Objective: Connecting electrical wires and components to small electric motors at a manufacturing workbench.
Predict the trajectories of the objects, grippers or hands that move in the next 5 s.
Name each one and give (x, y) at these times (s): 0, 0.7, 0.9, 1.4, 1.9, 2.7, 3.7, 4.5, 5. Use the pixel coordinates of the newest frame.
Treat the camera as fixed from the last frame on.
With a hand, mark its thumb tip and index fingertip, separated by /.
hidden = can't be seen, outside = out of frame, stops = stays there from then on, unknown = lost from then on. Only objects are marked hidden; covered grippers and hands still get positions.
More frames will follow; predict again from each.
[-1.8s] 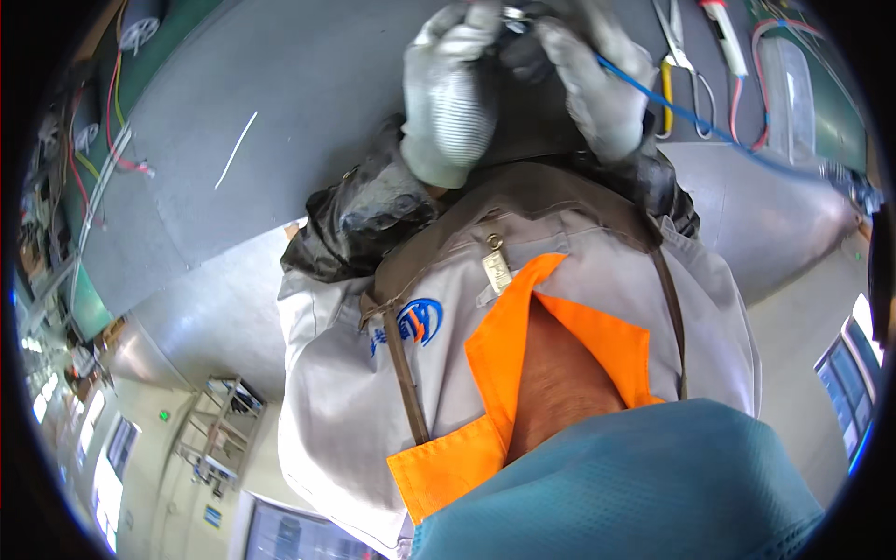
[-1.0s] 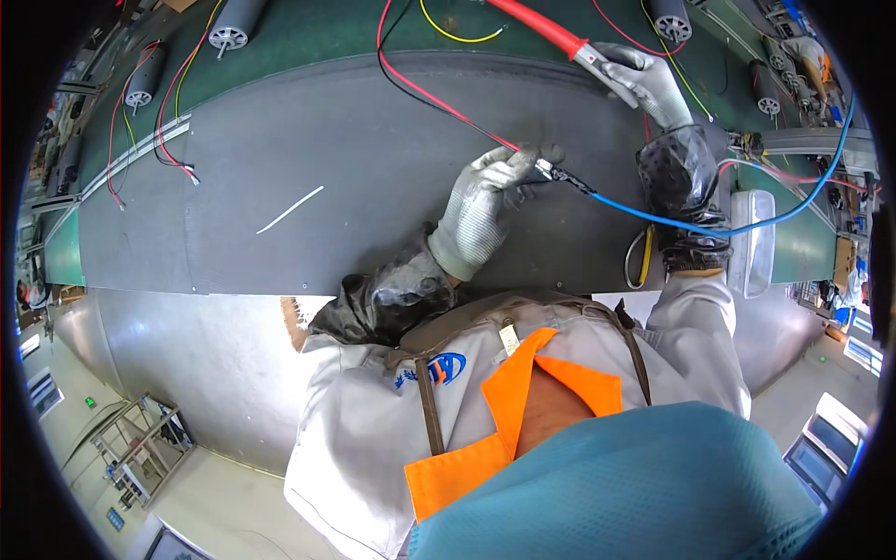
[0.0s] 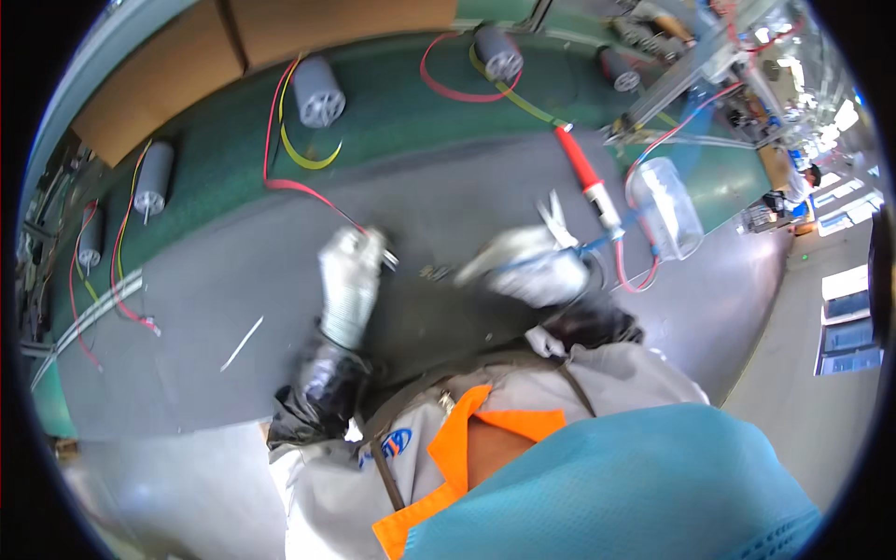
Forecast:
blue test cable with clip: (581, 249) (635, 89) (635, 89) (635, 89) hidden hidden hidden hidden hidden
grey motor with wires: (497, 53) (513, 61) (491, 71) (402, 125) (385, 302) (377, 299) (423, 317) (396, 335) (415, 328)
red and black motor leads: (280, 183) (148, 231) stops
white zip tie: hidden hidden hidden hidden hidden hidden (486, 287) (451, 278) (428, 273)
left hand: (372, 233)/(370, 247) (299, 439)/(305, 422) (287, 337)/(294, 315) (343, 187)/(335, 165) (373, 265)/(341, 220) (350, 240)/(336, 258) (384, 276)/(373, 294) (388, 268)/(382, 266) (401, 266)/(403, 266)
right hand: (499, 280)/(483, 265) (518, 59)/(514, 49) (456, 65)/(465, 42) (402, 128)/(400, 114) (433, 229)/(428, 216) (653, 171)/(651, 171) (493, 253)/(477, 248) (420, 301)/(404, 289) (447, 245)/(439, 226)

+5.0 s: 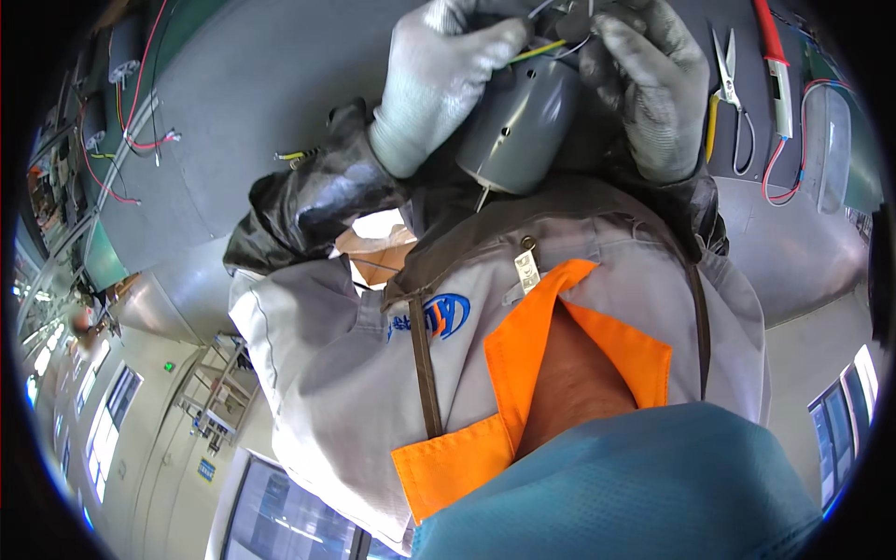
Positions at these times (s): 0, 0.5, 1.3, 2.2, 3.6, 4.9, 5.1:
blue test cable with clip: hidden hidden hidden hidden hidden (793, 67) (739, 214)
yellow-handled scissors: (727, 101) (727, 101) (727, 101) (727, 101) (721, 99) (727, 121) (729, 130)
grey motor with wires: (521, 119) (524, 120) (547, 124) (549, 119) hidden hidden hidden
white zip tie: (571, 45) (589, 13) (602, 35) (681, 52) (635, 56) hidden hidden
left hand: (515, 23)/(518, 22) (533, 26)/(537, 22) (545, 39)/(542, 7) (565, 75)/(587, 41) outside (358, 141)/(392, 126) (414, 16)/(450, 13)
right hand: (605, 16)/outside (602, 18)/outside outside/(642, 9) outside (698, 116)/(710, 67) (602, 54)/(593, 48) (548, 112)/(527, 88)

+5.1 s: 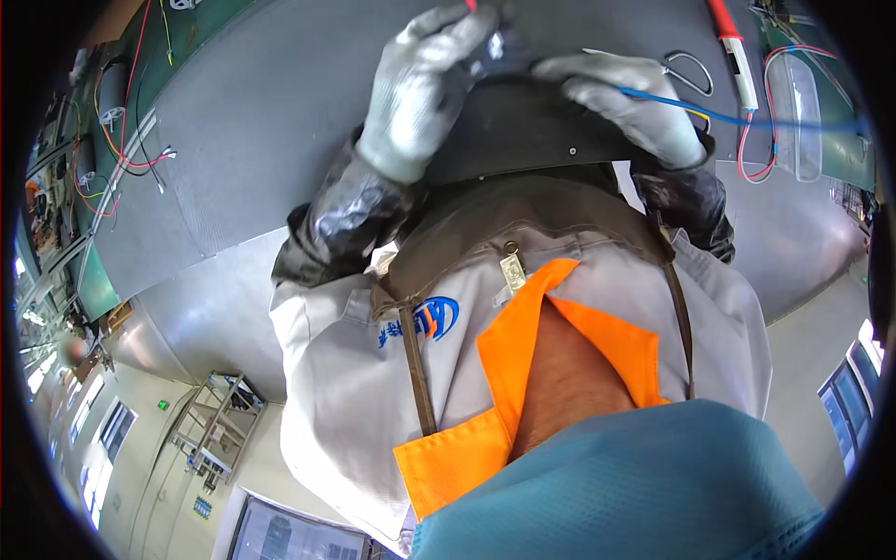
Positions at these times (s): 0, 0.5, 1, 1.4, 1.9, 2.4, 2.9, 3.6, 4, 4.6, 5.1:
red and white test probe: (732, 49) (732, 49) (732, 49) (732, 49) (732, 49) outside outside (747, 69) stops
blue test cable with clip: (714, 116) (739, 147) (747, 146) (734, 153) (746, 120) (774, 100) (791, 104) (798, 173) hidden hidden hidden
left hand: (469, 17)/(488, 20) outside outside outside (527, 13)/(559, 16) (512, 7)/(528, 4) (521, 19)/(539, 17) (489, 15)/(496, 27) (339, 26)/outside outside outside
right hand: (564, 98)/(545, 81) (622, 52)/(618, 5) (630, 59)/(626, 19) (619, 60)/(619, 24) (597, 50)/(592, 6) outside outside (628, 146)/(597, 106) (656, 55)/(628, 43) unknown

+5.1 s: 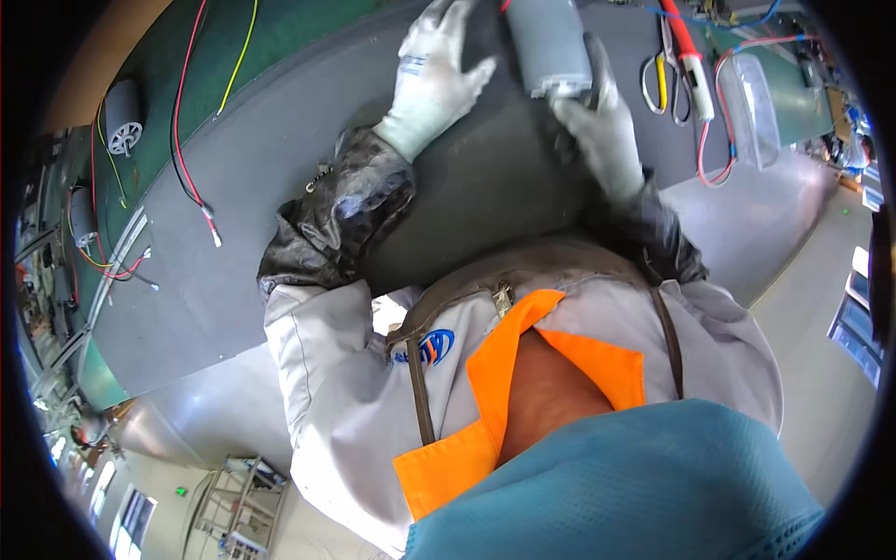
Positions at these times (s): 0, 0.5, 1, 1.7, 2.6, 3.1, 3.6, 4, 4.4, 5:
grey motor with wires: (547, 45) (541, 151) (525, 140) (454, 139) (529, 149) (517, 144) (504, 154) (506, 154) (515, 148) (516, 144)
white zip tie: hidden hidden hidden hidden hidden (561, 140) (468, 109) (530, 82) (556, 105) (545, 94)
left hand: (479, 46)/outside (358, 123)/(380, 89) (226, 182)/(236, 161) (414, 66)/(389, 97) (487, 86)/(466, 93) (468, 108)/(437, 128) (467, 74)/(460, 110) (465, 88)/(462, 87) (478, 61)/(468, 89) (474, 54)/(464, 75)
right hand: (557, 97)/(581, 42) (570, 72)/(566, 43) (611, 158)/(614, 153) (455, 292)/(420, 279) unknown

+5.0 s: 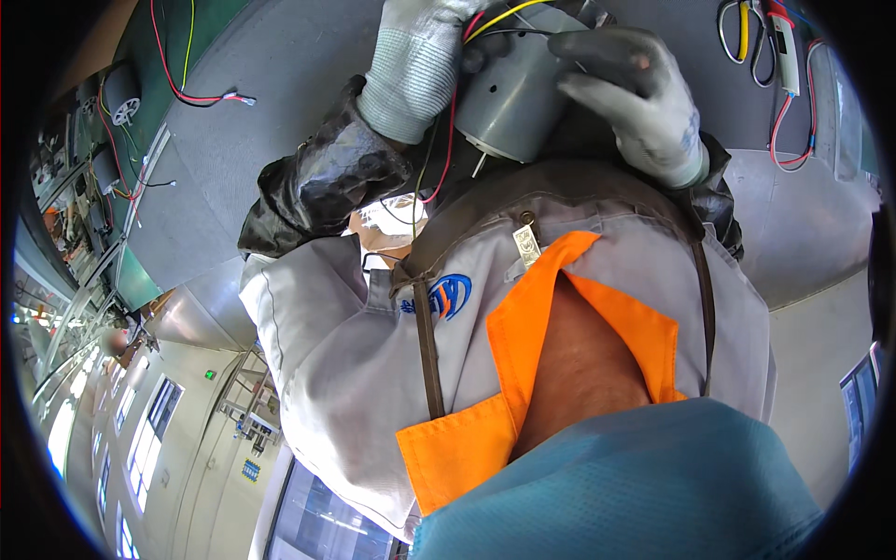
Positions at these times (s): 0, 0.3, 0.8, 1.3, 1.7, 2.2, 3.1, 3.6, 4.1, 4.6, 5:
yellow-handled scissors: (748, 31) (748, 31) (748, 31) (748, 31) (748, 31) (748, 31) (748, 31) (757, 44) (762, 132) (742, 103) (717, 74)
grey motor with wires: (515, 87) (532, 79) (555, 82) (567, 80) (581, 91) (602, 91) (598, 94) (628, 93) (598, 105) (598, 105) (555, 49)
white zip tie: (601, 17) (596, 9) outside outside outside (612, 12) (672, 13) (672, 13) (672, 13) (672, 13) hidden
left hand: outside outside outside outside outside (592, 11)/outside (600, 59)/(620, 36) (647, 26)/(674, 7) outside outside (553, 78)/outside
right hand: (587, 88)/(565, 71) outside outside outside (627, 3)/outside (667, 5)/(665, 8) outside (755, 65)/(763, 39) (738, 139)/(733, 85) (714, 97)/(720, 71) (577, 37)/(563, 37)

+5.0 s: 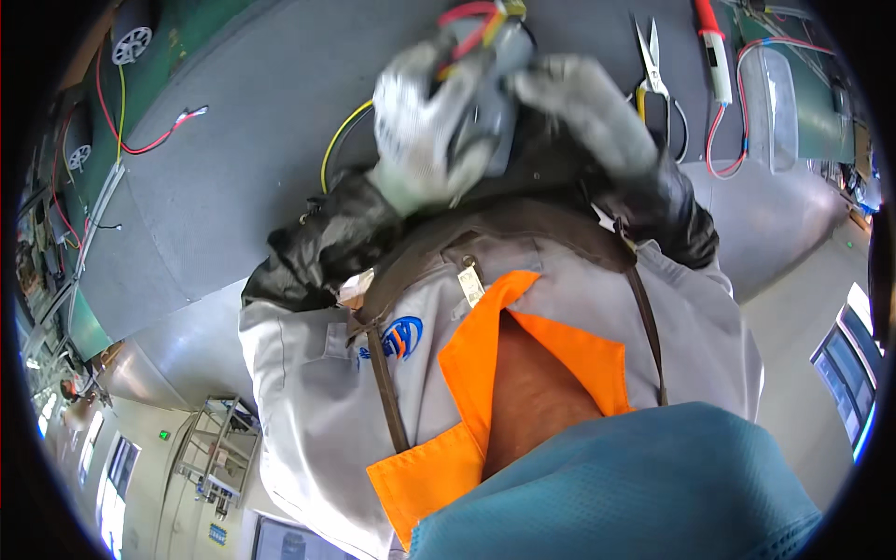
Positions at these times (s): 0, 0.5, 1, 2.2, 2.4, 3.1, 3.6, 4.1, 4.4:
red and white test probe: (714, 45) (714, 45) (714, 45) (700, 38) outside outside (721, 22) stops
blue test cable with clip: (786, 58) (786, 58) (604, 141) (676, 99) (722, 139) (714, 104) (697, 66) (751, 11) hidden
grey motor with wires: (493, 91) hidden hidden hidden hidden outside stops
left hand: (490, 120)/(475, 46) (294, 75)/(320, 49) (387, 162)/(403, 159) (428, 51)/(440, 39) (435, 54)/(451, 56) (429, 61)/(458, 35) (394, 39)/(404, 49) (404, 157)/(409, 108) (403, 184)/(419, 143)
right hand: (514, 81)/(501, 82) (694, 15)/(688, 8) (488, 158)/(456, 137) (686, 39)/(707, 17) (650, 9)/outside outside (565, 150)/(531, 110) (616, 221)/(605, 222) (562, 211)/(552, 211)

